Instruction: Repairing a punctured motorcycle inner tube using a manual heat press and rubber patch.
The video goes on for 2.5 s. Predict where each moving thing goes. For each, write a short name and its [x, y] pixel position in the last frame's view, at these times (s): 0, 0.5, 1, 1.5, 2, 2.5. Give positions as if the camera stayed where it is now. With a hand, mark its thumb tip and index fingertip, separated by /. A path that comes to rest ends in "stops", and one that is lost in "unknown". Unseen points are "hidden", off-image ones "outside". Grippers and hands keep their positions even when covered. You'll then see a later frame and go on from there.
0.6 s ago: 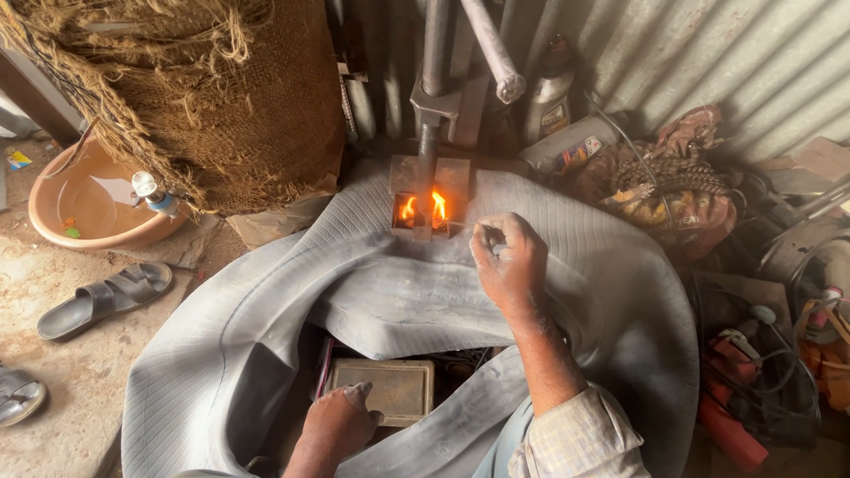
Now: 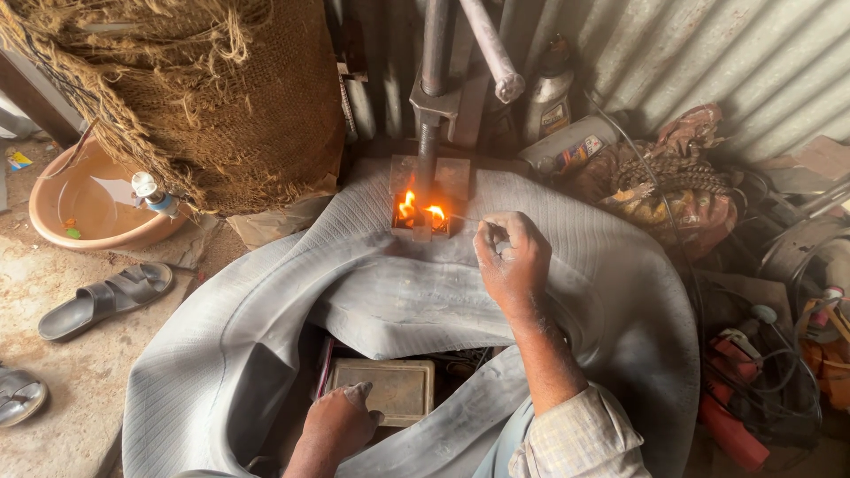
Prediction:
thin metal strip: [466, 219] [466, 221] [477, 219] [561, 153] hidden hidden
left hand: [378, 416]/[366, 383] [378, 417]/[365, 385] [378, 417]/[365, 385] [377, 411]/[366, 386] [379, 405]/[364, 387] [404, 389]/[404, 377]
right hand: [480, 225]/[488, 221] [477, 226]/[484, 223] [494, 222]/[498, 218] [580, 171]/[586, 163] outside [497, 272]/[498, 264]

